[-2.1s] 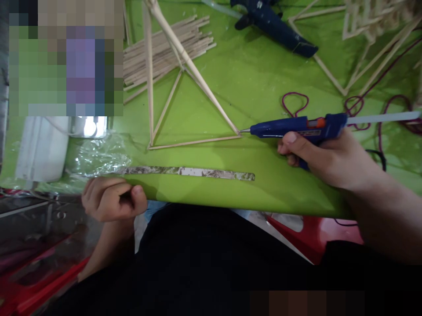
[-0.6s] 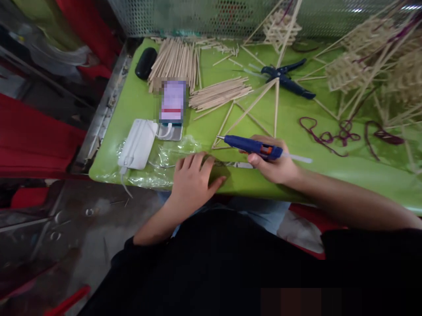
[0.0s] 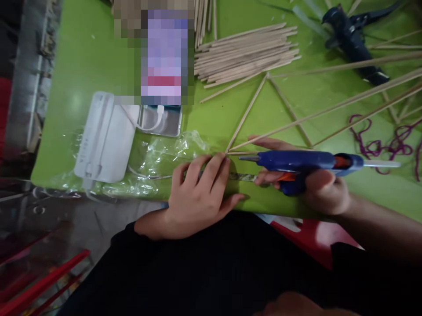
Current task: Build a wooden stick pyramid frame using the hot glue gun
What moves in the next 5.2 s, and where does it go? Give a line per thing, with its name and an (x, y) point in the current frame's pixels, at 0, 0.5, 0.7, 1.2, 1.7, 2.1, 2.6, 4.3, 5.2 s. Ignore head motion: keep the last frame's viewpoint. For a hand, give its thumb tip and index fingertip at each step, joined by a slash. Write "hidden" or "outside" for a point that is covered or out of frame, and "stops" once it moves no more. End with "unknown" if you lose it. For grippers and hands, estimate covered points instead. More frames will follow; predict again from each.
blue hot glue gun: (300, 164) (294, 160) (294, 159) (310, 171) hidden hidden outside hidden (278, 172)
left hand: (242, 196)/(229, 162) (244, 200)/(230, 164) (243, 200)/(232, 164) (224, 193)/(233, 180) (246, 94)/(256, 99) (247, 109)/(262, 113) (259, 114)/(263, 93) (251, 100)/(238, 106) (245, 117)/(229, 124)
right hand: (331, 182)/(265, 181) (334, 170)/(267, 181) (322, 172)/(264, 178) (328, 194)/(276, 185) unknown

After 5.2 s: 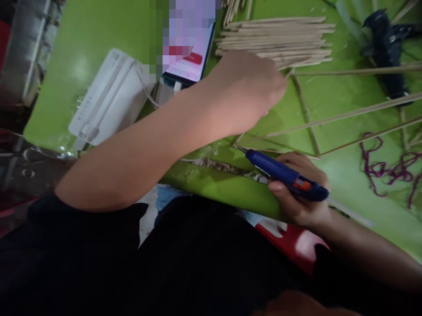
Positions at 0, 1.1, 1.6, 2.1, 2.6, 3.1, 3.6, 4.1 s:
left hand: (260, 111)/(243, 116) (258, 113)/(244, 112) (257, 113)/(243, 112) stops
right hand: (264, 185)/(272, 184) (262, 183)/(273, 184) (263, 181)/(274, 184) (264, 183)/(269, 181) (263, 188)/(269, 185) (263, 183)/(266, 178) (260, 189)/(264, 175) (263, 182)/(269, 183)

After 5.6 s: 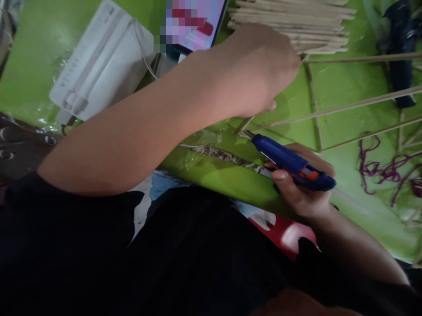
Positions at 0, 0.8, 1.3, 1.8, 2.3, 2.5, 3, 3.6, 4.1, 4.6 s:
blue hot glue gun: (289, 162) (302, 169) outside hidden (412, 50) (378, 61) (374, 61) (377, 60) (369, 64) (368, 65)
left hand: (261, 105)/(251, 96) (263, 94)/(243, 96) unknown
right hand: (267, 174)/(270, 173) (285, 189)/(278, 174) unknown

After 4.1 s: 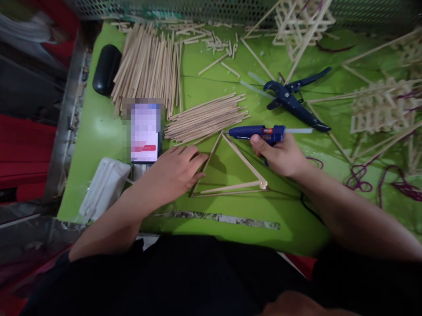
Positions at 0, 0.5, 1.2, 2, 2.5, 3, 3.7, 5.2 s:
left hand: (202, 172)/(207, 157) (203, 174)/(207, 157) (203, 175)/(207, 157) (203, 175)/(207, 157) (202, 175)/(207, 157) (203, 169)/(204, 149) (202, 147)/(208, 132) (205, 160)/(208, 151)
right hand: (250, 139)/(260, 154) (251, 138)/(256, 152) (254, 136)/(258, 151) (252, 138)/(256, 150) (257, 134)/(256, 150) (255, 133)/(255, 148) (255, 135)/(256, 149) (249, 138)/(258, 151)

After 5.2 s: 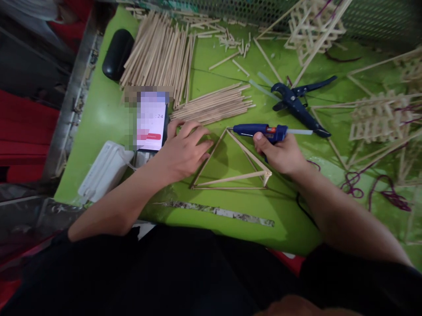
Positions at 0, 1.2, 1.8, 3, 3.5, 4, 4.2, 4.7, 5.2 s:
blue hot glue gun: (260, 132) (266, 132) (266, 133) (384, 117) (288, 158) (286, 194) stops
left hand: (208, 153)/(212, 145) (208, 155)/(212, 146) (208, 156)/(212, 146) (211, 155)/(213, 142) (214, 152)/(216, 149) (219, 165)/(224, 162) (220, 177)/(225, 166) (223, 182)/(227, 175) (225, 186)/(228, 182)
right hand: (253, 135)/(260, 149) (260, 134)/(261, 149) (259, 136)/(257, 146) (418, 84)/(356, 119) (292, 142)/(287, 151) (303, 178)/(295, 177) (249, 191)/(264, 164) (253, 212)/(264, 181) (248, 214)/(265, 190)

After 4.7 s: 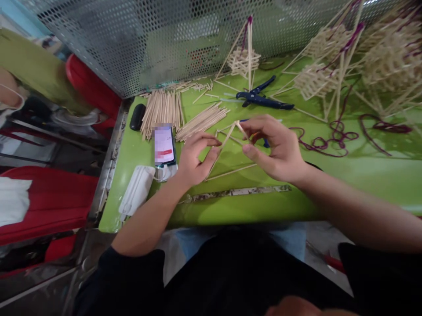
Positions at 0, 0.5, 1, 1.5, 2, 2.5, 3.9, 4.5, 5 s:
left hand: (219, 148)/(221, 146) (222, 151)/(224, 149) (222, 151)/(223, 150) (222, 151)/(223, 151) (222, 152)/(223, 151) (220, 152)/(222, 150) (212, 143)/(219, 135) (212, 143)/(218, 135) (216, 139)/(220, 142)
right hand: (242, 151)/(238, 128) (242, 157)/(236, 126) (240, 156)/(235, 124) (242, 152)/(235, 123) (243, 148)/(234, 126) (246, 145)/(233, 129) (245, 142)/(237, 140) (257, 117)/(251, 113) (224, 135)/(223, 120)

